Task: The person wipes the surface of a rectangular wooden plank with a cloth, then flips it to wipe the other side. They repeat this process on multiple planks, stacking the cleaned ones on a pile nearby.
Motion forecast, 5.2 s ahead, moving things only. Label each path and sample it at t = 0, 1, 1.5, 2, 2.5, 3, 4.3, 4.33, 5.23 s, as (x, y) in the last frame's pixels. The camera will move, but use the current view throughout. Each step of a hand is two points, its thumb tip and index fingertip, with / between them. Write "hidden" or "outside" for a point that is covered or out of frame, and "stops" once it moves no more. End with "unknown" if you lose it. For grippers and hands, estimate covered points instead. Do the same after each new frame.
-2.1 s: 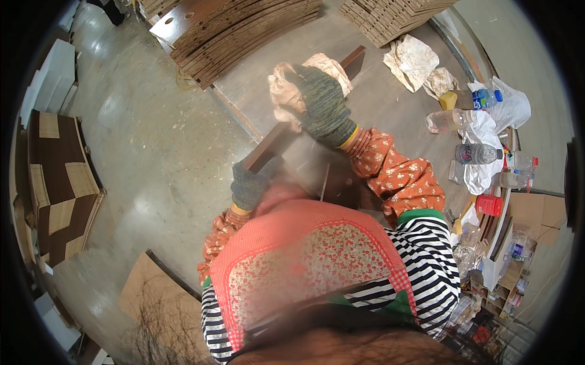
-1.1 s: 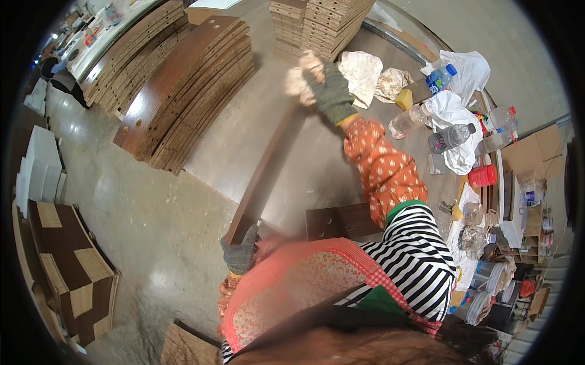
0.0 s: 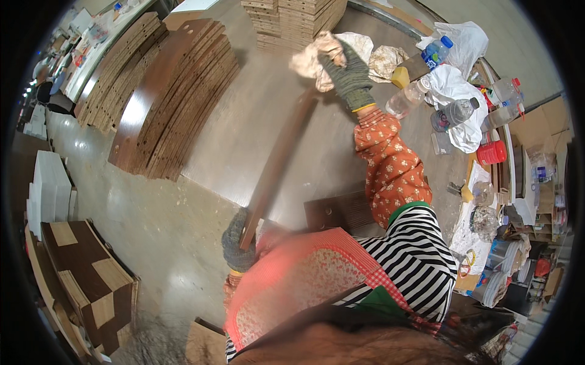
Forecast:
brown wooden plank with drilled holes: (278, 160) (275, 178) (250, 182) (238, 111) (254, 163) (259, 167) (275, 168) (274, 168) (273, 162)
stained cream wiping cloth: (318, 61) (268, 150) (312, 93) (328, 90) (328, 90) (307, 88) (283, 97) (284, 97) (328, 74)
left hand: (247, 225)/(244, 212) (250, 229)/(246, 216) (219, 242)/(213, 225) (188, 252)/(153, 206) (247, 228)/(239, 215) (256, 229)/(248, 217) (269, 233)/(258, 215) (268, 233)/(257, 214) (261, 225)/(250, 213)
right hand: (317, 59)/(329, 40) (261, 163)/(252, 154) (305, 125)/(289, 76) (238, 147)/(236, 138) (284, 163)/(277, 151) (302, 88)/(307, 77) (272, 110)/(262, 100) (276, 105)/(265, 95) (322, 67)/(331, 52)

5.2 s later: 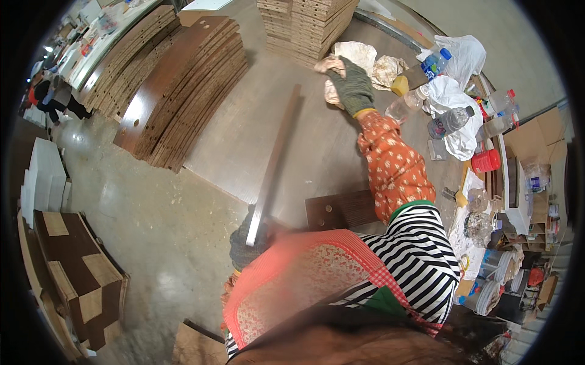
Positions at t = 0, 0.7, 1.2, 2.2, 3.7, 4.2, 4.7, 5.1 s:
brown wooden plank with drilled holes: (275, 160) (285, 153) (273, 151) (272, 144) (244, 194) (295, 150) (286, 172) (284, 158)
stained cream wiping cloth: (333, 79) (352, 102) (352, 102) (249, 187) (302, 205) (355, 70) (311, 132) (289, 160)
brown wooden plank with drilled holes: (352, 209) (380, 207) (373, 206) stops
left hand: (260, 221)/(250, 210) (276, 216)/(265, 187) (265, 214)/(255, 195) (263, 201)/(255, 191) (233, 180)/(234, 148) (258, 214)/(246, 203) (261, 221)/(254, 214) (259, 216)/(249, 210)
right hand: (327, 72)/(336, 58) (342, 189)/(350, 168) (344, 158)/(350, 130) (253, 205)/(244, 183) (322, 210)/(298, 189) (356, 102)/(355, 70) (305, 143)/(294, 125) (276, 169)/(269, 148)

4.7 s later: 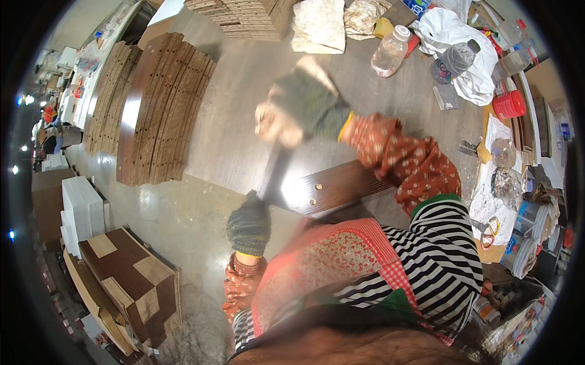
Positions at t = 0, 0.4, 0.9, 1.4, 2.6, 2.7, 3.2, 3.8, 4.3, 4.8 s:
brown wooden plank with drilled holes: (277, 153) (273, 139) (278, 133) (264, 140) (274, 137) (275, 152) (290, 132) (288, 152) (260, 189) (273, 82)
stained cream wiping cloth: (291, 108) (267, 147) (310, 62) (287, 90) (252, 201) (249, 230) (251, 198) (321, 55) (329, 69) (329, 69)
left hand: (261, 206)/(254, 201) (260, 202)/(251, 198) (255, 204)/(248, 195) (257, 204)/(245, 201) (258, 210)/(234, 205) (261, 204)/(243, 193) (251, 211)/(235, 201) (261, 212)/(261, 200) (240, 216)/(226, 196) (275, 180)/(227, 160)
right hand: (290, 120)/(275, 104) (261, 155)/(249, 138) (303, 68)/(304, 50) (276, 102)/(265, 77) (253, 214)/(227, 199) (259, 241)/(235, 235) (258, 214)/(232, 190) (323, 57)/(327, 37) (302, 151)/(281, 138) (291, 126)/(274, 105)

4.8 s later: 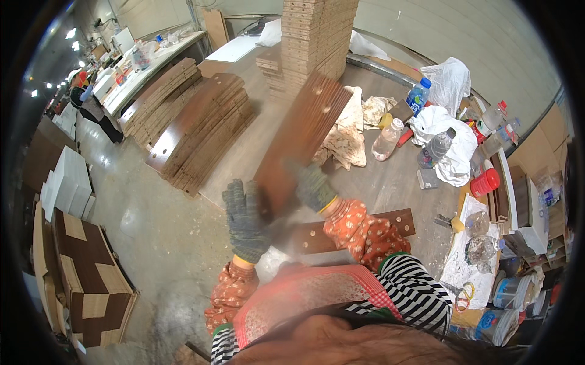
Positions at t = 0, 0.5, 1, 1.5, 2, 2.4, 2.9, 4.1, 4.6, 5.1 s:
brown wooden plank with drilled holes: (297, 141) (259, 179) (245, 203) (249, 209) (247, 197) (311, 222) (307, 219) (307, 192) (319, 221) (336, 222)
small yellow sanding pad: (458, 224) (458, 224) (458, 224) (458, 224) (458, 224) (458, 224) (455, 216) (404, 196) (420, 201) (414, 231)
left hand: (276, 217)/(248, 184) (263, 243)/(239, 209) (241, 264)/(251, 235) (252, 265)/(248, 235) (241, 259)/(246, 227) (260, 258)/(272, 224) (271, 255)/(283, 222) (290, 215)/(301, 182) (299, 236)/(323, 204) (352, 248)/(374, 213)
right hand: (298, 183)/(291, 161) (260, 212)/(257, 189) (285, 218)/(276, 204) (307, 203)/(298, 186) (389, 207)/(395, 198) (441, 214)/(453, 203) (448, 223)/(455, 208) (386, 211)/(397, 193) (399, 215)/(410, 194) (392, 246)/(402, 223)

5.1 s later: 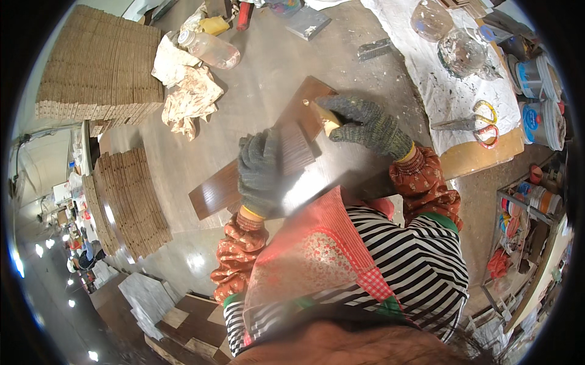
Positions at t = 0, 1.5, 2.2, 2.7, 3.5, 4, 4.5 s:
brown wooden plank with drilled holes: (251, 172) (217, 195) (213, 193) (211, 200) (218, 190) (212, 179) (193, 229)
small yellow sanding pad: (325, 119) (268, 167) (249, 165) (258, 142) (303, 105) (362, 30) (377, 32)
left hand: (300, 169)/(277, 127) (254, 189)/(218, 140) (247, 193)/(202, 144) (240, 193)/(202, 147) (274, 151)/(244, 121) (266, 125)/(246, 102) (199, 188)/(170, 173)
right hand: (334, 138)/(321, 104) (288, 176)/(264, 178) (273, 161)/(242, 164) (273, 151)/(244, 144) (325, 99)/(309, 86) (369, 33)/(360, 15) (320, 50)/(308, 16)

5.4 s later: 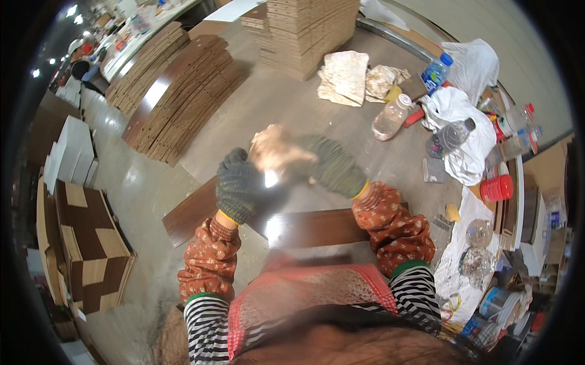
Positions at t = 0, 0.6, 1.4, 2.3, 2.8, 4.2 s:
brown wooden plank with drilled holes: (215, 199) (211, 214) (241, 224) (279, 170) (279, 163) (173, 100)
stained cream wiping cloth: (276, 151) (268, 182) (307, 141) (330, 165) stops
left hand: (264, 170)/(256, 140) (256, 189)/(242, 159) (243, 233)/(248, 197) (220, 226)/(244, 200) (264, 247)/(251, 220) (152, 169)/(158, 159)
right hand: (300, 172)/(293, 144) (288, 195)/(270, 177) (312, 157)/(313, 123) (294, 208)/(274, 194) (285, 212)/(269, 198) (320, 203)/(313, 193)

